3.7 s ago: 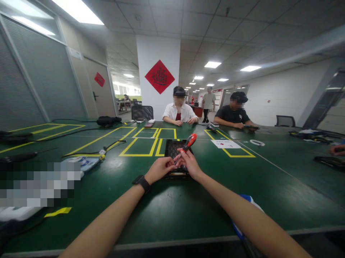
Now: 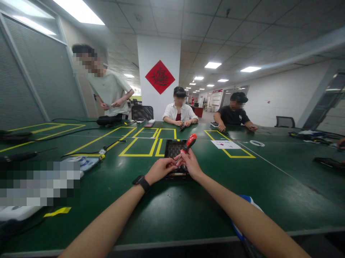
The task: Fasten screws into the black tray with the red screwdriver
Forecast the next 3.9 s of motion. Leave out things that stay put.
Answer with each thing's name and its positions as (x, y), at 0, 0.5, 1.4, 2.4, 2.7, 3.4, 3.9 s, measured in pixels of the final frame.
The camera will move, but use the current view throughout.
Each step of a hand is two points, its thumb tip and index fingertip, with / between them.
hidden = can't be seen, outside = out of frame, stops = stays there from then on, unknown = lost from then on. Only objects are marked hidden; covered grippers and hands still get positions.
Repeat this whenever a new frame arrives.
red and black screwdriver: (188, 145) (189, 145) (188, 145) (190, 148) (191, 148) (193, 151) (192, 151)
left hand: (176, 168)/(176, 167) (175, 166)/(176, 166) (175, 166)/(175, 167) (175, 165)/(175, 165) (175, 164)/(175, 166) (169, 160)/(171, 159) (170, 161)/(172, 162)

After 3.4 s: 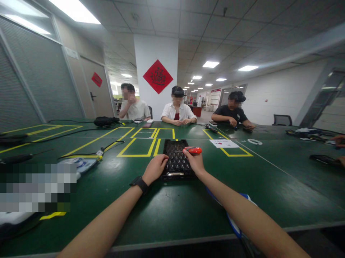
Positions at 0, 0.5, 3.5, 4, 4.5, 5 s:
red and black screwdriver: (190, 150) (190, 150) hidden (195, 146) stops
left hand: (167, 160)/(169, 159) (167, 160)/(170, 161) (169, 163)/(172, 161) (171, 163)/(173, 161) (176, 166)/(181, 168) (177, 167)/(181, 168)

